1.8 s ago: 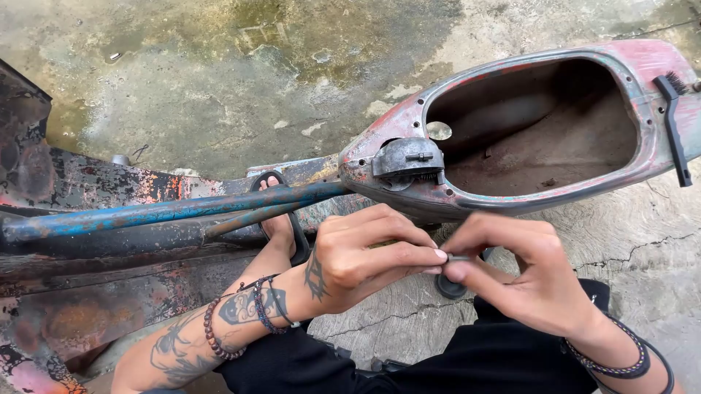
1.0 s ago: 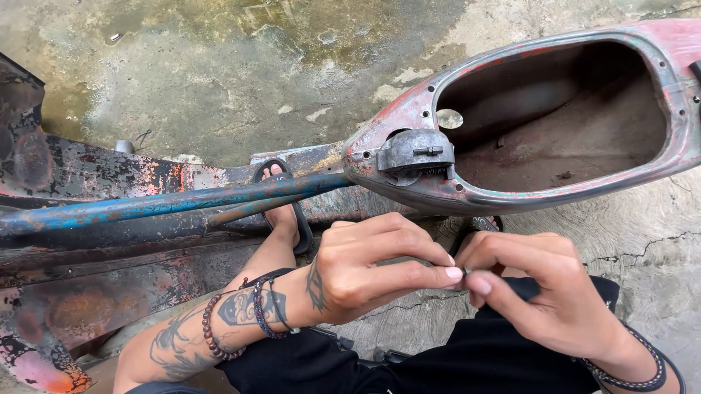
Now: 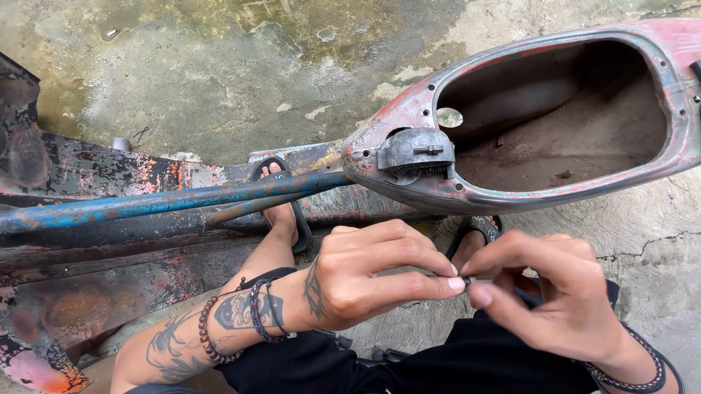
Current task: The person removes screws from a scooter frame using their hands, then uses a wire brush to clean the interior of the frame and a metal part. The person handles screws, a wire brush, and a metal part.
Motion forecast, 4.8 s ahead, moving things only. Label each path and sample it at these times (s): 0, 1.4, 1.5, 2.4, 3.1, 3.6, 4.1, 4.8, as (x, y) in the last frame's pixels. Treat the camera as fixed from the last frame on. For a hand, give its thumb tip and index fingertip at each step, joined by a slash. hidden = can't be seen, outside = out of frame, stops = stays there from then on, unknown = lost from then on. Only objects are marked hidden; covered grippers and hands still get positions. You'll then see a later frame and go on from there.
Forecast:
left hand: (438, 284)/(463, 281) (428, 291)/(453, 288) (429, 294)/(457, 291) (432, 300)/(445, 294) (429, 298)/(443, 293) (427, 302)/(447, 296) stops
right hand: (468, 285)/(471, 275) (469, 315)/(473, 259) (467, 287)/(466, 271) (471, 296)/(469, 278) (465, 310)/(491, 269) (479, 304)/(471, 288) (469, 305)/(479, 265) (468, 302)/(483, 262)

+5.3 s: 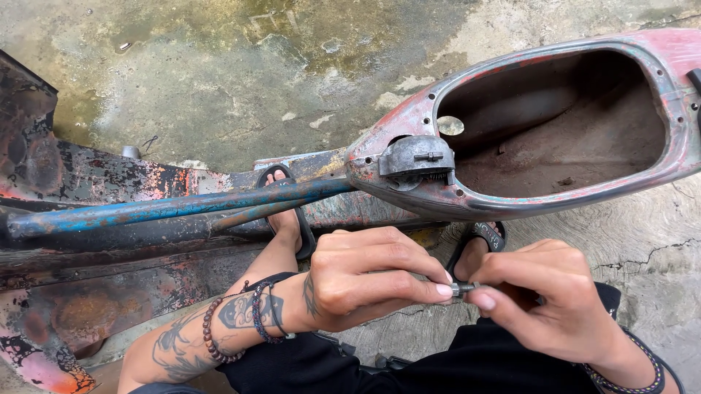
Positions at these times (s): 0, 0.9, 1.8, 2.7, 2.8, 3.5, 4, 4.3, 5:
small threaded bolt with nut: (468, 288) (471, 290) (466, 289) (460, 282) (466, 280) (462, 279) (458, 267) (454, 263) (444, 257)
small metal sleeve nut: (455, 289) (454, 291) (453, 289) (446, 278) (446, 276) (439, 270) (438, 262) hidden hidden
left hand: (429, 298)/(448, 295) (424, 296)/(445, 296) (425, 296)/(447, 293) (443, 282)/(422, 271) (454, 327)/(457, 240) (449, 276)/(432, 266) (457, 293)/(454, 239) (447, 250)/(429, 253) (440, 238)/(406, 262)
right hand: (469, 293)/(480, 297) (481, 341)/(472, 250) (467, 294)/(467, 286) (470, 280)/(472, 267) (474, 281)/(477, 264) (466, 276)/(468, 265) (466, 264)/(473, 259) (461, 265)/(460, 255) (456, 264)/(457, 250)

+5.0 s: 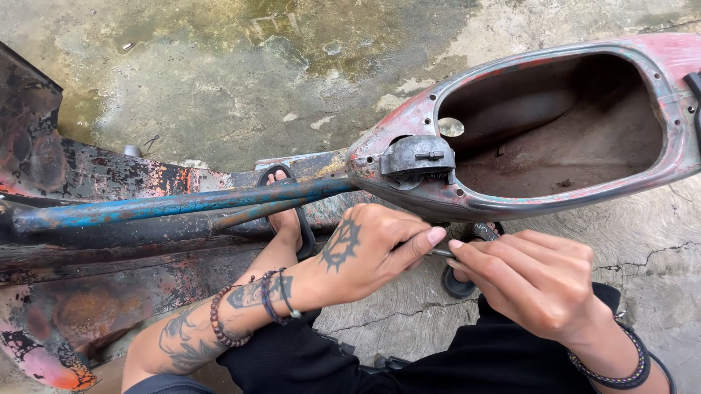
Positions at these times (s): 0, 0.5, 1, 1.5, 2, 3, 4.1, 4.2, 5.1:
small threaded bolt with nut: (444, 253) (457, 254) (491, 195) (450, 93) (428, 108) (429, 106) hidden hidden (426, 110)
small threaded bolt with nut: (430, 155) (430, 155) (430, 155) (430, 155) (430, 155) (430, 155) (430, 155) (430, 155) (464, 184)
small metal sleeve nut: hidden hidden (423, 192) (413, 90) hidden hidden hidden hidden hidden
left hand: (440, 233)/(406, 258) (448, 245)/(427, 246) (428, 204)/(422, 191) (421, 96)/(423, 86) (425, 101)/(430, 99) (410, 108)/(440, 70) (423, 81)/(432, 71) (427, 96)/(433, 91) (474, 194)/(478, 176)
right hand: (455, 260)/(457, 246) (460, 260)/(466, 245) (491, 193)/(491, 190) (451, 100)/(446, 91) (428, 119)/(428, 111) (432, 112)/(429, 108) (442, 113)/(440, 112) (446, 152)/(439, 131) (479, 190)/(467, 192)

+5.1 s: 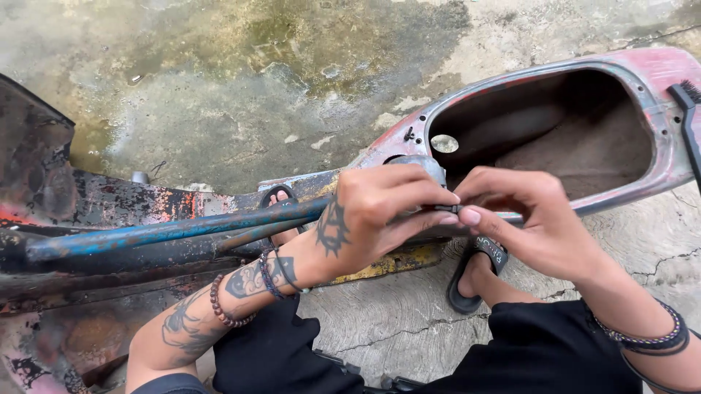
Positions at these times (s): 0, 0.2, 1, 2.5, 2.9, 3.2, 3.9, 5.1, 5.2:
small threaded bolt with nut: (447, 208) (452, 217) (477, 259) (465, 256) (451, 249) (444, 243) (443, 241) (417, 232) (419, 229)
rounded gray metal housing: (418, 169) (418, 169) (418, 169) (418, 169) (414, 176) (433, 178) (516, 180) (412, 181) (415, 187)
left hand: (453, 219)/(456, 201) (466, 244)/(447, 240) (471, 294)/(471, 266) (443, 272)/(448, 259) (440, 261)/(438, 255) (427, 259)/(420, 254) (424, 258)/(415, 253) (398, 245)/(392, 239) (398, 241)/(389, 236)
right hand: (461, 213)/(452, 214) (474, 243)/(478, 271) (473, 269)/(483, 265) (474, 231)/(465, 187) (433, 186)/(416, 157) (450, 167)/(441, 157) (492, 194)/(468, 180) (431, 178)/(432, 157) (448, 197)/(430, 158)

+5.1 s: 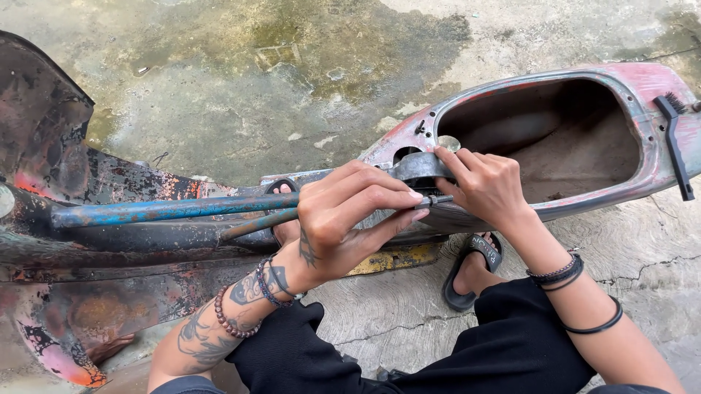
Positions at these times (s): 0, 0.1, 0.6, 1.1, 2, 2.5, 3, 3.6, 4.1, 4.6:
small threaded bolt with nut: (437, 200) (438, 198) (443, 197) (438, 194) (436, 190) (434, 188) (434, 184) (438, 188) (471, 223) (464, 236)
rounded gray metal housing: (422, 170) (424, 176) (425, 175) (427, 162) (423, 163) (424, 167) (432, 172) (436, 167) stops
left hand: (423, 208)/(418, 202) (423, 205)/(415, 200) (430, 202)/(420, 200) (427, 203)/(419, 195) (426, 196)/(418, 190) (421, 192)/(414, 187) (423, 189)/(416, 185) (427, 195)/(420, 190) (455, 234)/(445, 228) (452, 243)/(449, 239)
right hand: (438, 170)/(440, 150) (453, 188)/(438, 151) (455, 186)/(439, 155) (453, 174)/(451, 145) (425, 182)/(449, 151) (433, 189)/(433, 151) (460, 192)/(433, 155) (448, 191)/(450, 131) (461, 251)/(477, 209) (471, 231)/(472, 252)

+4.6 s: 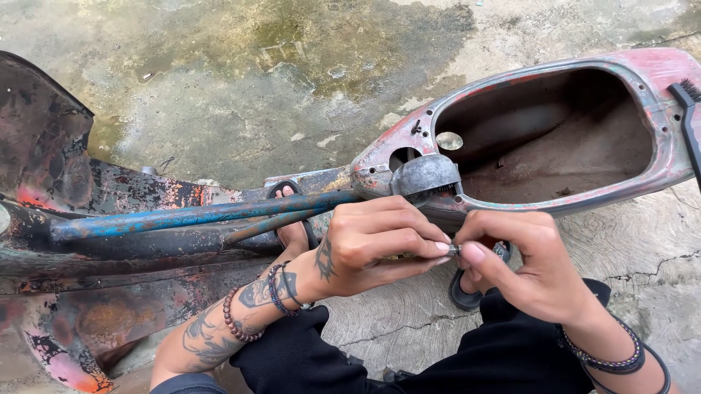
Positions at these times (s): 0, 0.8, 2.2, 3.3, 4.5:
right hand: (463, 243)/(466, 263) (458, 262)/(463, 242) (464, 292)/(461, 228) (465, 250)/(468, 268) (458, 280)/(460, 234)

